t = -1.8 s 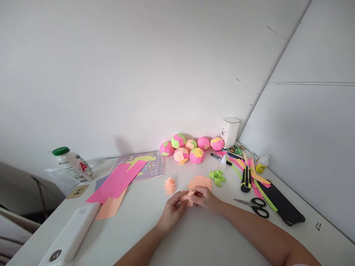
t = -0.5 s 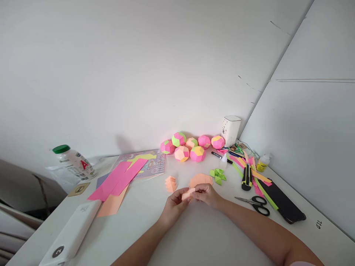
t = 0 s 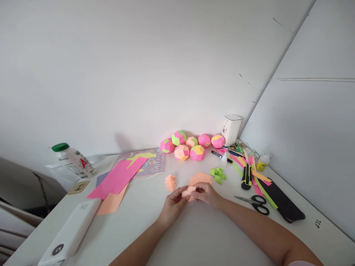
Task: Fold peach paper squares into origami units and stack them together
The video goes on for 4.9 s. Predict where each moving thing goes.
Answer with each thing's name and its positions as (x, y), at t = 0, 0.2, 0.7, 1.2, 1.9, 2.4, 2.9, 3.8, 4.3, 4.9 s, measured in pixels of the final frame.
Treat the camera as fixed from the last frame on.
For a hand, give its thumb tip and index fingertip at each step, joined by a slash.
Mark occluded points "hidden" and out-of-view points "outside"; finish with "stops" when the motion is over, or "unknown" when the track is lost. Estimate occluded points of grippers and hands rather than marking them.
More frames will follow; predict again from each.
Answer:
left hand: (189, 196)/(189, 187) (189, 197)/(190, 188) (189, 196)/(190, 190) (190, 195)/(193, 193) (189, 195)/(193, 196) (189, 194)/(191, 198) (190, 195)/(191, 196) (189, 194)/(189, 199) (189, 194)/(189, 199) (189, 195)/(187, 201)
right hand: (191, 193)/(194, 196) (191, 194)/(193, 197) (192, 193)/(196, 196) (192, 191)/(192, 189) (192, 191)/(193, 192) (194, 188)/(194, 192) (192, 192)/(191, 194) (191, 193)/(190, 197) stops

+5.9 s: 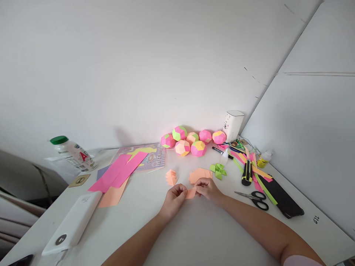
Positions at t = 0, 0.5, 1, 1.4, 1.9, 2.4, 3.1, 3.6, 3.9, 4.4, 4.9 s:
left hand: (189, 191)/(186, 195) (188, 190)/(186, 194) (187, 189)/(185, 193) (188, 187)/(187, 194) (188, 187)/(184, 193) (190, 193)/(188, 193) (188, 191)/(187, 188) (190, 191)/(191, 184) (190, 190)/(193, 188) (190, 190)/(193, 191) (189, 189)/(191, 191)

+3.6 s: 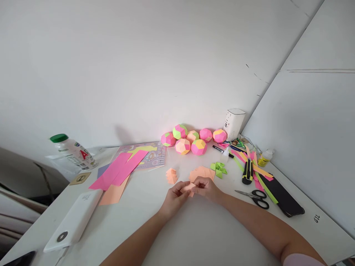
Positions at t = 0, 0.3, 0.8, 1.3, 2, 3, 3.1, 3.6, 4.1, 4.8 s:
small folded peach paper square: (189, 188) (189, 189) (189, 189) (189, 190) (190, 189) (192, 193) (192, 193) (191, 192) (193, 196) (193, 196)
left hand: (190, 190)/(191, 183) (191, 189)/(193, 187) (190, 188)/(193, 189) (190, 188)/(192, 189) (191, 188)/(193, 188) (191, 187)/(189, 190) (190, 187)/(188, 191) (184, 183)/(183, 188) (192, 190)/(189, 194) (192, 191)/(189, 196)
right hand: (192, 189)/(197, 190) (192, 188)/(196, 186) (192, 187)/(194, 186) (193, 185)/(195, 187) (192, 187)/(190, 186) (192, 188)/(190, 192) (192, 188)/(190, 192) (193, 187)/(190, 189) (191, 190)/(190, 194) (193, 192)/(194, 193)

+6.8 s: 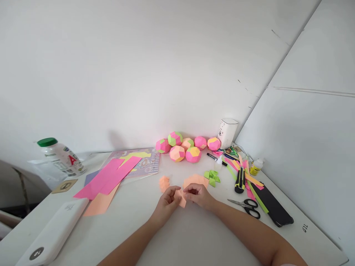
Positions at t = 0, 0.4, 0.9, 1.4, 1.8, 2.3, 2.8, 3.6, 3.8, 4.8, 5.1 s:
left hand: (181, 195)/(180, 191) (182, 198)/(183, 192) (183, 199)/(184, 192) (182, 199)/(184, 192) (182, 199)/(182, 193) (182, 199)/(182, 194) (182, 196)/(181, 194) (182, 198)/(181, 201) stops
right hand: (185, 195)/(184, 193) (184, 196)/(183, 194) (184, 196)/(182, 196) (183, 196)/(182, 196) (184, 196)/(181, 197) (183, 197)/(181, 198) (182, 200)/(180, 197) (181, 198)/(180, 199) (181, 198)/(180, 198) (184, 200)/(185, 202) (184, 200)/(185, 202)

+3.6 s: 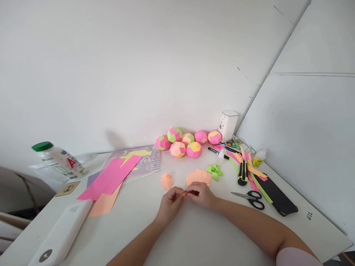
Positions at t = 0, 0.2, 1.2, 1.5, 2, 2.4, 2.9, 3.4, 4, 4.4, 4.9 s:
left hand: (185, 194)/(185, 197) (185, 194)/(185, 197) (185, 195)/(186, 197) (185, 195)/(185, 198) (186, 193)/(181, 201) (183, 191)/(175, 201) (181, 190)/(173, 201) (182, 190)/(181, 193) (179, 188)/(179, 194) (181, 189)/(181, 191) (181, 189)/(181, 189)
right hand: (185, 194)/(184, 194) (185, 194)/(184, 194) (188, 195)/(189, 197) (188, 196)/(189, 198) (188, 195)/(191, 197) (187, 193)/(192, 195) (187, 194)/(191, 196) (187, 191)/(191, 194) stops

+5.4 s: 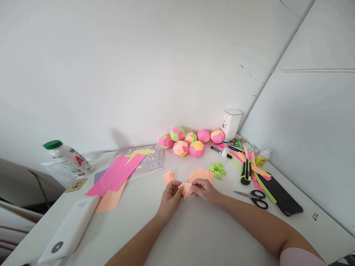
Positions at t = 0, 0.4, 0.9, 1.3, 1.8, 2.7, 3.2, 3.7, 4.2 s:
left hand: (183, 186)/(181, 185) (180, 185)/(180, 184) (181, 186)/(183, 186) (182, 187)/(183, 187) (183, 187)/(182, 182) (187, 190)/(186, 183) (187, 190)/(186, 181) (183, 187)/(182, 181) (189, 191)/(188, 182)
right hand: (191, 187)/(191, 191) (191, 188)/(192, 192) (193, 183)/(196, 193) (192, 183)/(194, 192) (191, 186)/(190, 190) (190, 189)/(190, 189) (192, 185)/(192, 184) stops

